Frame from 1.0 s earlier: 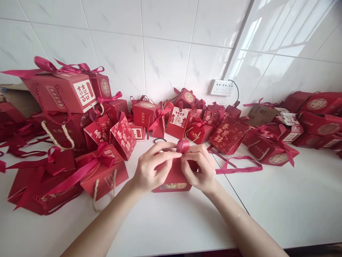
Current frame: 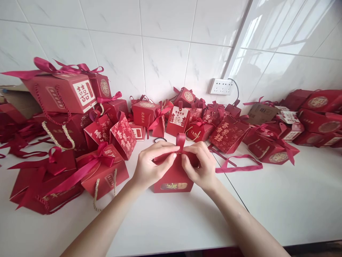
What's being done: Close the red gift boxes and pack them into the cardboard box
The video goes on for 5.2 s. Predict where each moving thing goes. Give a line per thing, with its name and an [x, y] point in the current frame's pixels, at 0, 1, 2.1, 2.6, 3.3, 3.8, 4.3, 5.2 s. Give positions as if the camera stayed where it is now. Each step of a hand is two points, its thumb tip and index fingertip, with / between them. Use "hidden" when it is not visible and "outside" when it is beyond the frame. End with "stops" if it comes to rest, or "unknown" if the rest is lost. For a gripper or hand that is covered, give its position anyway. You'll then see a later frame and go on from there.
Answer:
red tapered gift box with gold label: [173, 175] [174, 176] [172, 180] [173, 180] [173, 180] [173, 179] [179, 160] [186, 144]
left hand: [174, 153]/[182, 150] [174, 152]/[182, 148] [173, 154]/[177, 154] [174, 155]/[177, 154] [176, 156]/[174, 157] [176, 155]/[174, 158] [161, 141]/[158, 134] [180, 167]/[167, 134]
right hand: [184, 154]/[182, 152] [185, 152]/[181, 151] [183, 154]/[182, 159] [181, 155]/[179, 157] [182, 156]/[179, 158] [184, 154]/[180, 158] [194, 140]/[193, 140] [200, 137]/[195, 137]

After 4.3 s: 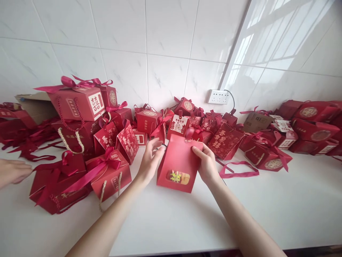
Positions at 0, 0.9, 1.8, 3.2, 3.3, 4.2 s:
red tapered gift box with gold label: [180, 164] [186, 150] [177, 147] [175, 147] [176, 146] [186, 156]
left hand: [164, 146]/[161, 140] [180, 171]/[168, 140] [165, 148]/[159, 137] [151, 143]/[157, 138] [151, 142]/[158, 137] [175, 167]/[166, 138]
right hand: [193, 146]/[193, 146] [198, 143]/[194, 144] [198, 142]/[193, 151] [196, 147]/[190, 146] [199, 143]/[193, 146] [188, 153]/[184, 150]

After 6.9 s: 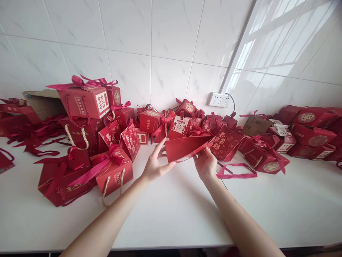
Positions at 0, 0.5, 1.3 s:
red tapered gift box with gold label: [187, 148] [180, 148] [182, 149]
left hand: [174, 162]/[167, 137] [161, 143]/[165, 148] [165, 147]/[164, 161]
right hand: [205, 147]/[204, 142] [200, 143]/[198, 148] [200, 143]/[202, 156]

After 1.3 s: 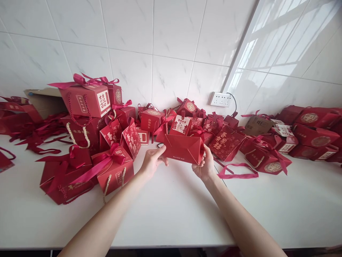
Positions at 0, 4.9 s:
red gift box with bow and gold rope handles: [114, 171] [175, 145]
left hand: [166, 146]/[165, 160] [167, 157]/[172, 153]
right hand: [202, 143]/[203, 155] [188, 142]/[174, 147]

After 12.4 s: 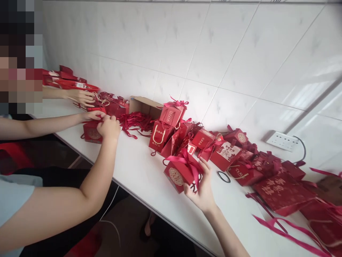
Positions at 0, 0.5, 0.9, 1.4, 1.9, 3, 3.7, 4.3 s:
red gift box with bow and dark red cord handles: [182, 173] [206, 187] [227, 181] [223, 175] [227, 180] [224, 175] [224, 176] [221, 174]
right hand: [183, 182]/[196, 161] [212, 197]/[217, 171] [223, 193]/[232, 169] [241, 178]/[236, 168] [237, 180]/[240, 177] [237, 176]/[240, 182] [237, 180]/[235, 182] [225, 185]/[227, 167]

